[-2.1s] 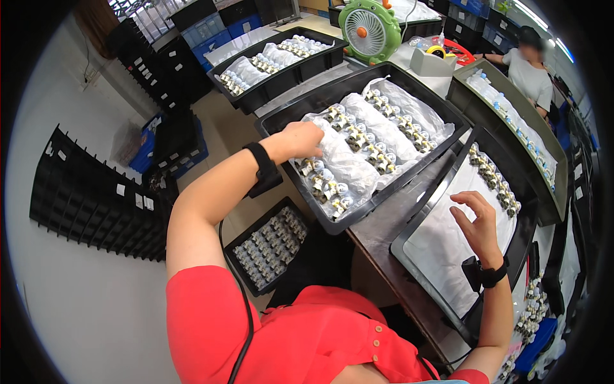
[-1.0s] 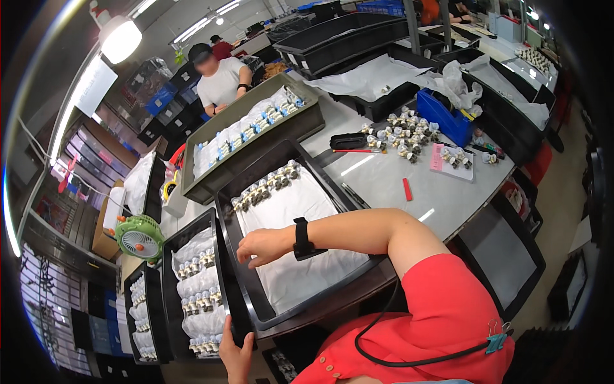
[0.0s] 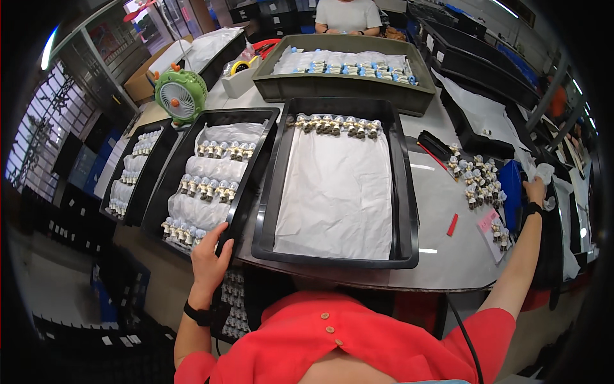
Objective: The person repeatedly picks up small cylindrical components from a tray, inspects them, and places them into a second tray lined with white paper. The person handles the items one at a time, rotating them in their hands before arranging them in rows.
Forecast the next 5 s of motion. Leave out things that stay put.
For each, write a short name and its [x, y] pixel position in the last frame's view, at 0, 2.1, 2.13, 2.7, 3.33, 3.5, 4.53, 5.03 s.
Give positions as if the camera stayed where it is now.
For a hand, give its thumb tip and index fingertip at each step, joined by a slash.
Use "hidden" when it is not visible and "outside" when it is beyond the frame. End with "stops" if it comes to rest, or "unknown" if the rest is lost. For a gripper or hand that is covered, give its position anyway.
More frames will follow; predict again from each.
small blue-haired figurine: [338, 125] [342, 134] [342, 133] [282, 168] [271, 163] stops
small blue-haired figurine: [349, 126] hidden hidden [299, 172] [291, 168] [292, 166] [296, 158] [293, 162]
left hand: [230, 242]/[224, 226] [311, 189]/[319, 184] [313, 191]/[320, 186] [288, 168]/[291, 156] [275, 163]/[279, 148] [274, 163]/[276, 146] [279, 167]/[276, 147] [278, 170]/[276, 148]
right hand: [524, 182]/[535, 175] [341, 145]/[339, 120] [340, 147]/[340, 122] [289, 189]/[272, 151] [296, 183]/[274, 145] [296, 182]/[277, 143] [294, 175]/[283, 134] [294, 183]/[281, 133]

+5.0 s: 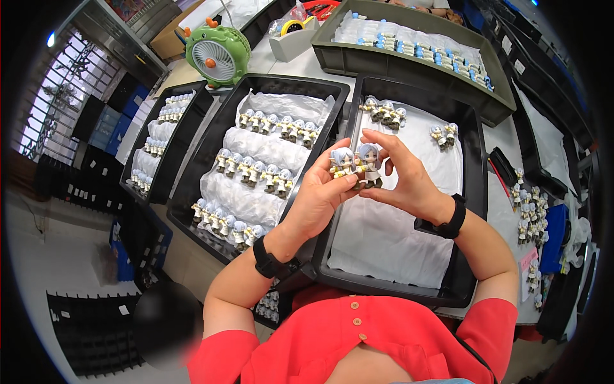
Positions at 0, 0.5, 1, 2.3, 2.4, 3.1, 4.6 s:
small blue-haired figurine: [343, 166] [346, 167] [346, 168] [341, 165] [341, 165] [325, 183] [328, 180]
small blue-haired figurine: [369, 165] [370, 164] [369, 166] [377, 154] [377, 154] [379, 175] [384, 158]
left hand: [354, 177]/[349, 142] [330, 151]/[349, 142] [325, 149]/[350, 144] [320, 148]/[341, 142] [318, 146]/[340, 141] [292, 139]/[337, 181] [302, 140]/[359, 148]
right hand: [368, 193]/[366, 132] [368, 195]/[369, 124] [369, 197]/[366, 128] [394, 172]/[368, 128] [395, 171]/[367, 129] [388, 145]/[364, 161] [395, 138]/[371, 131]

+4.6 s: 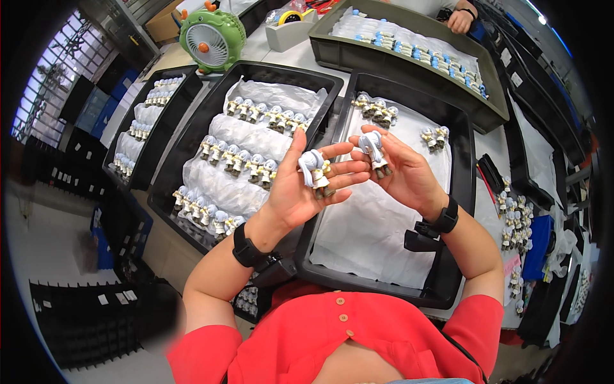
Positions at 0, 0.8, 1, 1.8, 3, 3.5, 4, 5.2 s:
small blue-haired figurine: [316, 173] [340, 170] [339, 168] [294, 109] [331, 102] [325, 103] [317, 103] [317, 103]
small blue-haired figurine: [375, 155] [372, 171] [367, 169] [350, 116] [365, 137] [368, 130] [306, 84] [304, 99]
left hand: [292, 130]/[350, 143] [344, 158]/[347, 154] [345, 159]/[344, 153] [304, 106]/[298, 96] [335, 101]/[329, 92] [344, 99]/[341, 85] [313, 93]/[312, 93] [360, 131]/[359, 112]
right hand: [388, 135]/[364, 126] [364, 164]/[361, 142] [362, 172]/[355, 152] [353, 111]/[346, 102] [370, 138]/[366, 121] [371, 124]/[372, 115] [378, 126]/[373, 106] [454, 138]/[453, 118]

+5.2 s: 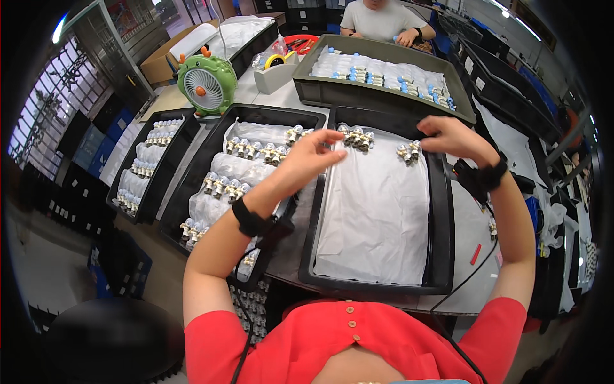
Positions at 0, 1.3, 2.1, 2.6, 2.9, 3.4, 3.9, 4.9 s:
small blue-haired figurine: [404, 154] [345, 198] [334, 178] [330, 183] stops
small blue-haired figurine: [414, 151] [414, 151] [360, 154] [350, 176] stops
left hand: [344, 155]/[343, 140] [349, 188]/[347, 172] [339, 181]/[336, 157] [338, 187]/[335, 161] [338, 191]/[335, 162] [336, 188]/[331, 158] [322, 169]/[332, 158] [324, 174]/[332, 157]
right hand: [426, 149]/[424, 132] [357, 183]/[349, 176] [366, 171]/[357, 138] [353, 203]/[348, 158] [353, 205]/[348, 156] [350, 203]/[350, 152] [349, 202]/[354, 147] [349, 204]/[351, 151]

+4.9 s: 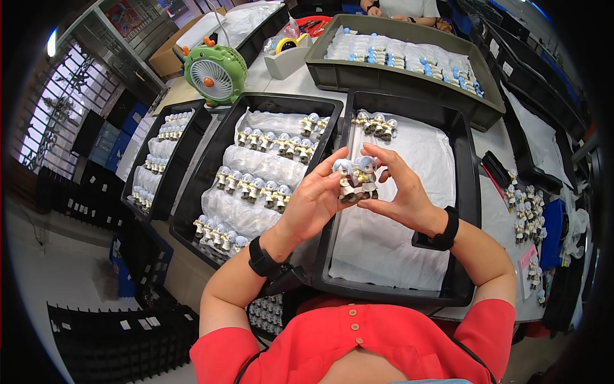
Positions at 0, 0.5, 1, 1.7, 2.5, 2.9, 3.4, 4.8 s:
small blue-haired figurine: [344, 180] [341, 188] [338, 186] [338, 180] [330, 174] [330, 175] [336, 181] [284, 121]
small blue-haired figurine: [366, 177] [363, 183] [368, 181] [370, 176] [367, 171] [368, 171] [368, 180] [274, 126]
left hand: [337, 173]/[347, 151] [358, 193]/[352, 169] [353, 198]/[351, 177] [350, 192]/[358, 166] [323, 161]/[339, 143] [318, 159]/[341, 141] [337, 164]/[346, 151] [282, 116]/[281, 109]
right hand: [366, 205]/[367, 147] [366, 209]/[359, 155] [377, 200]/[361, 159] [382, 199]/[360, 155] [378, 192]/[366, 143] [381, 189]/[366, 144] [373, 204]/[367, 156] [369, 203]/[364, 159]

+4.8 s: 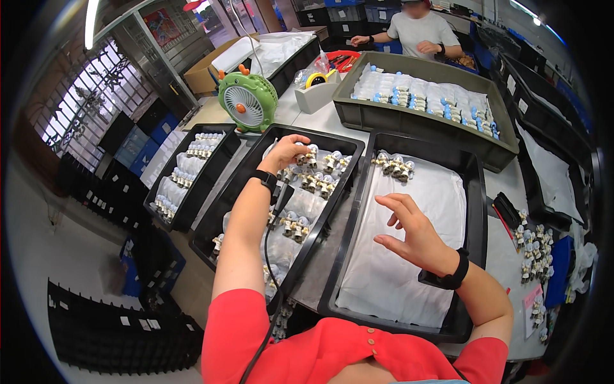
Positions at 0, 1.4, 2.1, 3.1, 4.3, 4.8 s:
small blue-haired figurine: [310, 156] [324, 159] stops
small blue-haired figurine: [300, 158] [315, 158] [316, 154] [308, 159] stops
bunch of blue-haired figurines: [394, 166] [394, 166] [394, 166] [394, 166] [400, 165] [397, 221]
left hand: [309, 150]/[308, 142] [326, 154]/[319, 148] [319, 149]/[315, 145] [382, 250]/[393, 234] [392, 266]/[399, 254] [387, 255]/[395, 243]
right hand: [380, 240]/[379, 200] [379, 248]/[374, 224] [379, 249]/[375, 228] [401, 188]/[407, 174] [396, 176]/[402, 163] [391, 225]/[398, 213]

